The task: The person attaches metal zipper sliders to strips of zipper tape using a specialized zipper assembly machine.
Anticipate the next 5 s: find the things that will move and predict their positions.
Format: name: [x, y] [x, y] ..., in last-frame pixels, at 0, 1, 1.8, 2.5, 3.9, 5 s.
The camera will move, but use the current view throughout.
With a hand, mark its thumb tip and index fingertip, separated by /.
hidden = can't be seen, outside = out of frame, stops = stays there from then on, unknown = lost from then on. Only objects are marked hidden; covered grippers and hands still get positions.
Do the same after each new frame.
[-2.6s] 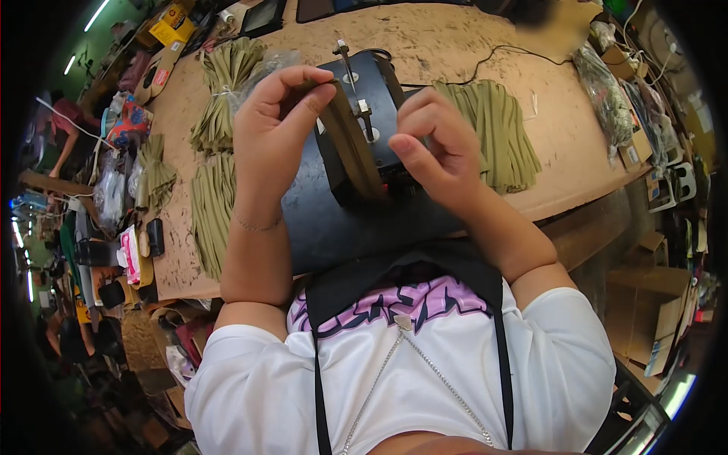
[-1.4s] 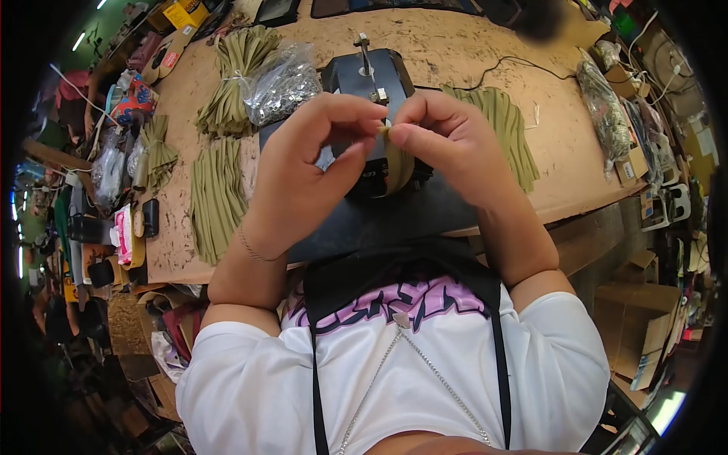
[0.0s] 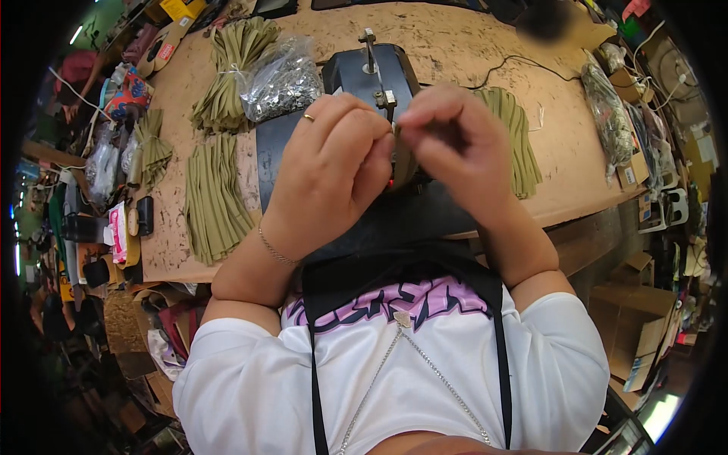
olive zipper tape strip: [404, 163] [409, 125] [408, 122] [427, 123] [509, 141] hidden
olive zipper tape strip: hidden hidden hidden hidden [208, 190] [375, 236]
left hand: [386, 143]/[382, 135] [374, 68]/[372, 59] [358, 72]/[345, 71] [405, 95]/[392, 91] [193, 156]/[190, 165] [369, 213]/[365, 200]
right hand: [411, 129]/[406, 112] [401, 64]/[395, 55] [399, 53]/[392, 42] [414, 161]/[403, 142] [511, 109]/[514, 99] [399, 207]/[386, 194]

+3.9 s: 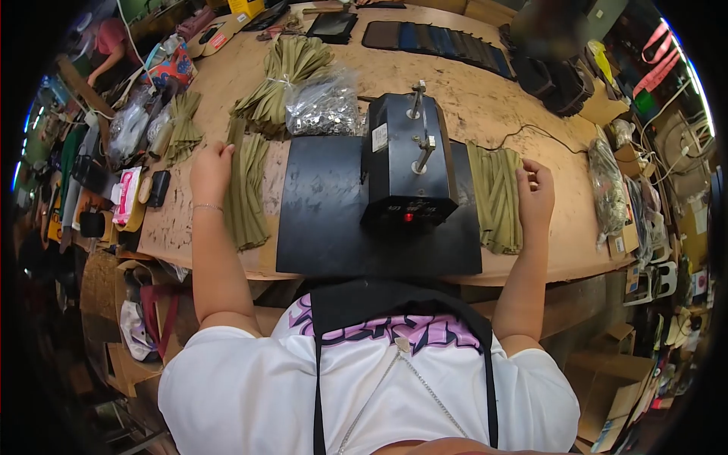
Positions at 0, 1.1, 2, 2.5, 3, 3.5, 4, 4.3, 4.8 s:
olive zipper tape strip: [235, 182] [402, 249] [421, 247] [425, 222] [412, 216] [414, 222] [407, 237] [409, 213] [409, 177]
left hand: [231, 145]/[224, 153] [400, 229]/[401, 217] [425, 224]/[425, 215] [427, 203]/[421, 200] [416, 192]/[417, 193] [423, 207]/[419, 201] [414, 212]/[420, 192] [412, 182]/[417, 167] [415, 125]/[417, 114]
right hand: [520, 171]/[524, 163] [425, 229]/[420, 214] [442, 227]/[442, 218] [438, 208]/[443, 201] [445, 195]/[441, 176] [438, 204]/[443, 192] [433, 215]/[434, 209] [439, 193]/[440, 190] [428, 203]/[436, 206]

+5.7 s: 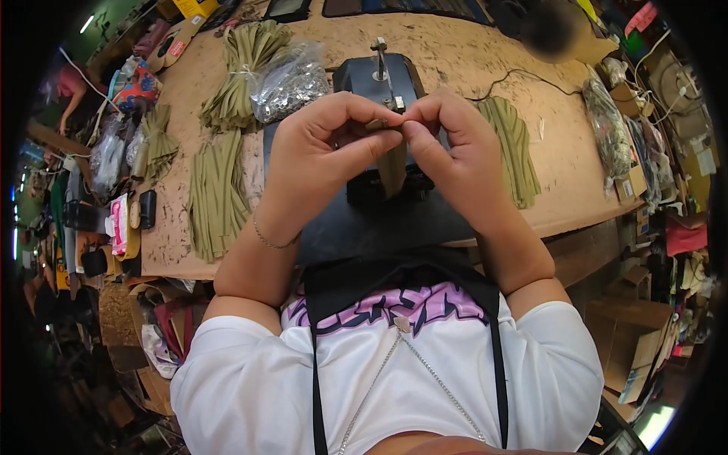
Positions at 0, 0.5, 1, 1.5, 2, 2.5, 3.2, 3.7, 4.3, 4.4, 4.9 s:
olive zipper tape strip: [391, 166] [382, 146] [386, 139] [391, 164] [403, 172] [405, 173] [419, 184] [406, 190] [408, 178] [411, 176] [408, 171]
left hand: [389, 135]/[394, 118] [373, 84]/[374, 77] [374, 78]/[373, 67] [379, 131]/[384, 113] [384, 149]/[399, 127] [388, 147]/[403, 119] [380, 159]/[403, 139] [403, 162]/[401, 155] [402, 154]/[395, 146] [402, 159]/[396, 147] [396, 151]/[394, 139]
right hand: [405, 130]/[411, 125] [407, 165]/[421, 170] [412, 165]/[422, 167] [406, 145]/[413, 120] [403, 144]/[399, 140] [407, 147]/[406, 139] [418, 154]/[418, 159] [414, 153]/[419, 141] [417, 165]/[421, 130] [418, 162]/[419, 141] [418, 152]/[416, 138]

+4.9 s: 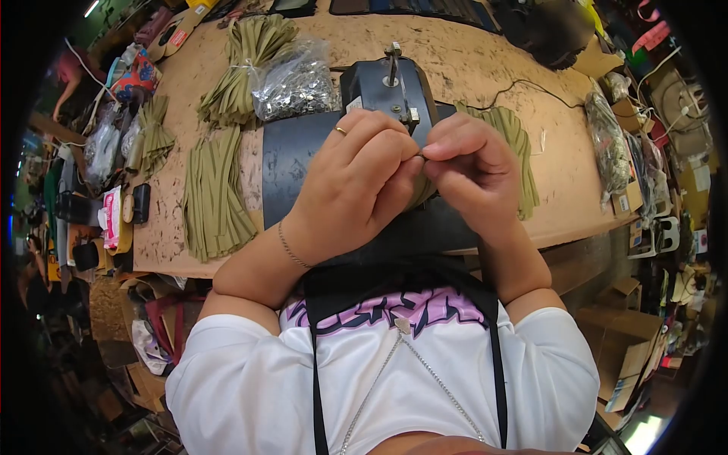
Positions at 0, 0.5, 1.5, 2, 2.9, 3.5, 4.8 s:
olive zipper tape strip: [421, 188] [425, 148] [424, 141] [418, 145] [463, 188] hidden hidden
left hand: [409, 166]/[410, 154] [388, 158]/[376, 149] [395, 75]/[376, 83] [380, 91]/[365, 91] [367, 145]/[347, 137] [186, 176]/[180, 191] [296, 141]/[293, 130]
right hand: [432, 168]/[432, 155] [420, 88]/[419, 79] [425, 82]/[424, 73] [420, 77]/[418, 67] [465, 169]/[461, 148] [508, 132]/[526, 114] [429, 206]/[416, 201]

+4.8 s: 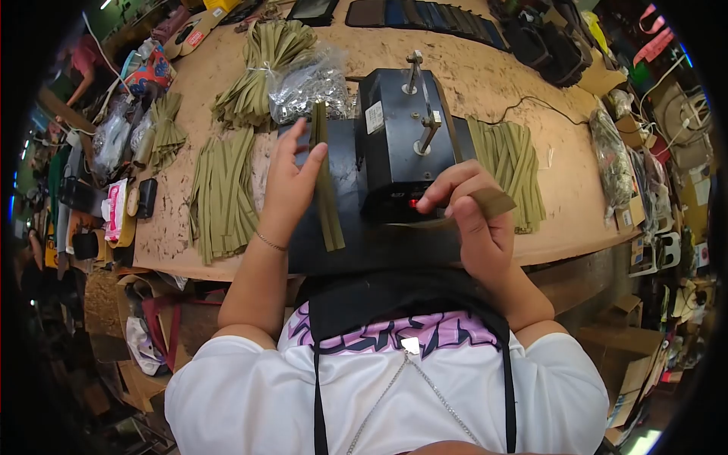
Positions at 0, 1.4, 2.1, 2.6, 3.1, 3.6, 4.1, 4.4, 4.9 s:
olive zipper tape strip: [455, 218] [426, 226] [451, 263] [464, 225] [438, 236] [434, 226] [427, 222] [400, 160] [411, 154]
left hand: [315, 142]/[312, 131] [437, 208]/[434, 191] [455, 248]/[454, 242] [459, 236]/[453, 222] [444, 202]/[433, 208] [436, 227]/[428, 210] [421, 193]/[433, 174] [396, 100]/[397, 89] [409, 95]/[412, 83]
right hand: [453, 203]/[439, 199] [451, 196]/[451, 189] [468, 238]/[470, 242] [469, 220]/[469, 214] [455, 201]/[465, 191] [455, 213]/[459, 206] [450, 196]/[456, 193] [433, 222]/[439, 214] [434, 212]/[461, 211]

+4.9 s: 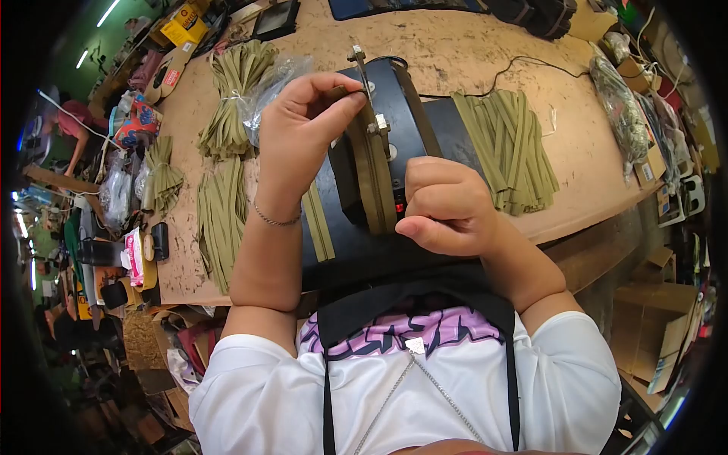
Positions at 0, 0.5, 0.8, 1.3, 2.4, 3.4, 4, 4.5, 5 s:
olive zipper tape strip: [371, 165] [370, 178] [373, 188] [363, 163] [375, 207] [399, 219] [385, 227] [391, 194] [403, 152]
left hand: [354, 100]/[353, 86] [351, 137]/[349, 119] [358, 153]/[355, 132] [346, 98]/[346, 85] [362, 175]/[362, 157] [362, 193]/[375, 187] [371, 192]/[371, 188] [378, 173]/[374, 161] [337, 150]/[322, 149]
right hand: [396, 232]/[433, 222] [389, 158]/[398, 146] [381, 148]/[386, 138] [392, 201]/[414, 208] [396, 173]/[395, 147] [391, 185]/[400, 189] [386, 206]/[384, 177] [404, 174]/[394, 157] [378, 87]/[377, 76]

